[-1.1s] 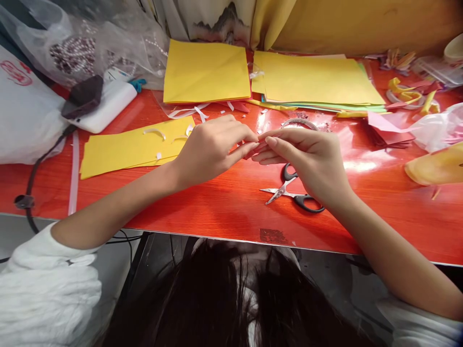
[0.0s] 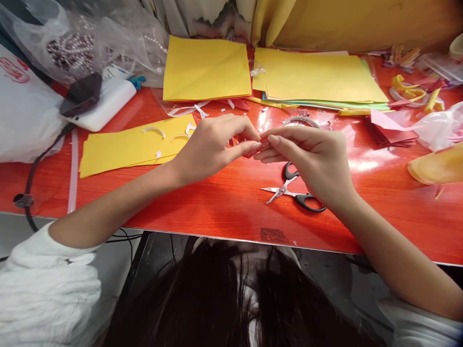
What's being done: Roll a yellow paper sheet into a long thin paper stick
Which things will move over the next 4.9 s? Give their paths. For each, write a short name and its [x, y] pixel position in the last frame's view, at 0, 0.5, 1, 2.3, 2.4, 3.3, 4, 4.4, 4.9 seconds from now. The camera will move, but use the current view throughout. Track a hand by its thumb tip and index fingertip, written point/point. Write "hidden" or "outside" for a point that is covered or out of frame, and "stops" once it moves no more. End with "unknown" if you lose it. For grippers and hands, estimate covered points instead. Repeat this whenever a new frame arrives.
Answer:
right hand: [274, 136]/[261, 141] [273, 135]/[259, 143] [272, 137]/[259, 144] [272, 141]/[257, 147] [273, 140]/[259, 147] [271, 140]/[259, 149] stops

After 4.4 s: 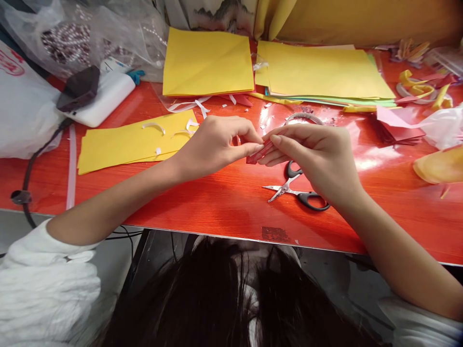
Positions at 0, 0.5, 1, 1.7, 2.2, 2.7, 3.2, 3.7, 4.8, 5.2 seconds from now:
folded red paper piece with shiny tape: [262, 151] [262, 152] [262, 153] [263, 146] [262, 150] [261, 151] [264, 146] [273, 129] [263, 138] [261, 139]
left hand: [264, 147]/[259, 151] [264, 147]/[259, 152] [263, 146]/[259, 152] [258, 136]/[254, 138] [255, 150]/[255, 155] [256, 150]/[252, 158] [253, 142]/[250, 149] [227, 134]/[219, 142] [246, 143]/[256, 145] [248, 141]/[251, 145]
right hand: [272, 139]/[261, 149] [273, 140]/[262, 148] [274, 140]/[261, 148] [276, 136]/[264, 146] [270, 146]/[259, 152] [271, 147]/[258, 153] [275, 139]/[263, 145] [295, 118]/[283, 107] [283, 129]/[272, 127] [281, 126]/[269, 129]

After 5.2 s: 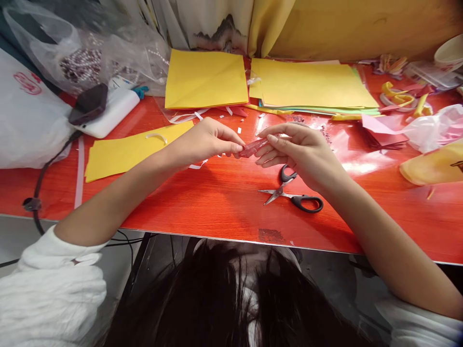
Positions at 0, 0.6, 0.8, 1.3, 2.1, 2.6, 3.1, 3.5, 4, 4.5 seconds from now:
folded red paper piece with shiny tape: [253, 147] [255, 146] [247, 126] [252, 163] [253, 178] [251, 181] [254, 176] [251, 180] [242, 177] [249, 169]
pointed dark red folded paper piece: [231, 137] [231, 137] [231, 137] [231, 137] [228, 137] [225, 138] [226, 136] [222, 133] [219, 132] [226, 126]
left hand: [243, 149]/[246, 152] [241, 142]/[244, 147] [233, 131]/[238, 134] [221, 134]/[225, 137] [223, 136]/[225, 131] [223, 137]/[231, 130] [217, 131]/[229, 129] [220, 123]/[228, 122] [222, 133]/[220, 129] [232, 132]/[239, 122]
right hand: [271, 136]/[261, 138] [272, 134]/[248, 133] [285, 120]/[256, 120] [261, 147]/[258, 156] [254, 163]/[240, 170] [253, 165]/[245, 171] [262, 163]/[242, 162] [264, 149]/[256, 145] [241, 179]/[242, 170] [249, 169]/[247, 159]

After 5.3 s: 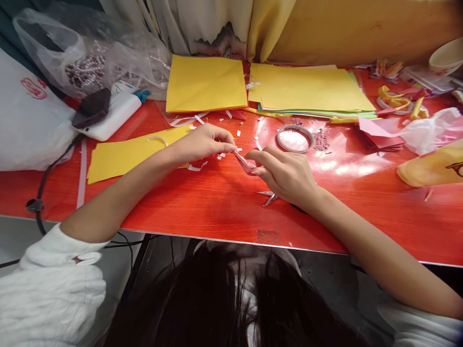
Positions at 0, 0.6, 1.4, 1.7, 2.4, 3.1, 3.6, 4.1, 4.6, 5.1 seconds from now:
folded red paper piece with shiny tape: [246, 164] [240, 170] [242, 176] [244, 177] [244, 177] [242, 176] stops
pointed dark red folded paper piece: hidden hidden [223, 152] [223, 153] [225, 154] [228, 155] [228, 156] [240, 142] [243, 153] [374, 93]
left hand: [238, 150]/[234, 155] [239, 152]/[237, 156] [242, 139]/[236, 153] [241, 139]/[235, 154] [234, 150]/[241, 153] [234, 155]/[244, 157] [235, 157]/[244, 159] [250, 153]/[257, 123] [254, 148]/[252, 138] [231, 139]/[231, 138]
right hand: [252, 166]/[248, 156] [246, 176]/[239, 168] [250, 176]/[245, 177] [252, 173]/[248, 174] [253, 173]/[246, 173] [249, 175]/[256, 172] [257, 174]/[259, 176] [247, 163]/[242, 169] [243, 169]/[248, 181] [371, 92]/[372, 94]

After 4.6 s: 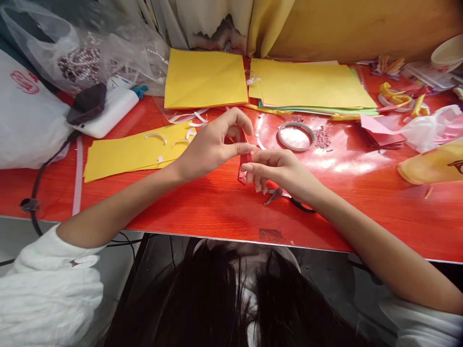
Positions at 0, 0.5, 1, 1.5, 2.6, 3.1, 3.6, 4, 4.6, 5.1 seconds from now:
pointed dark red folded paper piece: [245, 150] [380, 88] [344, 89] [293, 126] [207, 165] [191, 188] [245, 100] [340, 85] [302, 114] [300, 140]
thin roll of white tape: [296, 137] [296, 137] [296, 137] hidden outside outside outside outside [254, 150] [256, 148]
left hand: [256, 145]/[253, 135] [232, 136]/[231, 135] [259, 129]/[252, 131] [224, 92]/[226, 76] outside unknown
right hand: [244, 167]/[250, 179] [375, 88]/[377, 90] [333, 101]/[334, 107] [287, 141]/[293, 139] [193, 210]/[195, 189] [199, 205]/[202, 200] [223, 156]/[231, 141] [285, 123]/[298, 120] [284, 121]/[287, 136] [261, 154]/[294, 157]

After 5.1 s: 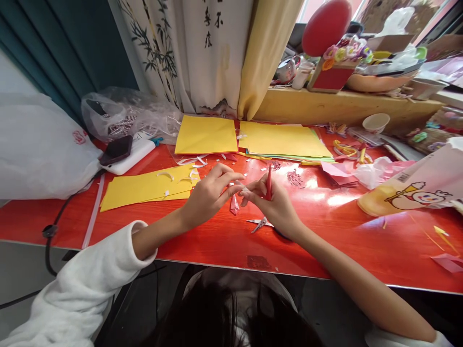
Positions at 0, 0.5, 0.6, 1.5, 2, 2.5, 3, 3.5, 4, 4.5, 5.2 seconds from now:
pointed dark red folded paper piece: [269, 183] [262, 190] [261, 191] [258, 178] [264, 170] [256, 179] [253, 186] [250, 190] [250, 188] [253, 183] [257, 198]
thin roll of white tape: [242, 187] [243, 185] [243, 185] [248, 186] [251, 187] [248, 186] [249, 191] [249, 195] [251, 184] [253, 174] [285, 172]
left hand: [240, 186]/[244, 179] [235, 184]/[236, 189] [235, 183]/[235, 186] [224, 172]/[224, 171] [227, 176]/[235, 166] [232, 178]/[228, 171] [237, 185]/[240, 177] [240, 190]/[238, 188] [232, 185]/[241, 185] [217, 169]/[225, 167] [223, 170]/[236, 164]
right hand: [244, 192]/[267, 194] [241, 199]/[259, 200] [242, 196]/[259, 199] [252, 181]/[255, 191] [261, 172]/[257, 188] [248, 186]/[262, 191] [247, 188]/[249, 190] [246, 192]/[247, 195] [253, 190]/[246, 188] [267, 179]/[256, 175] [284, 177]/[285, 157]

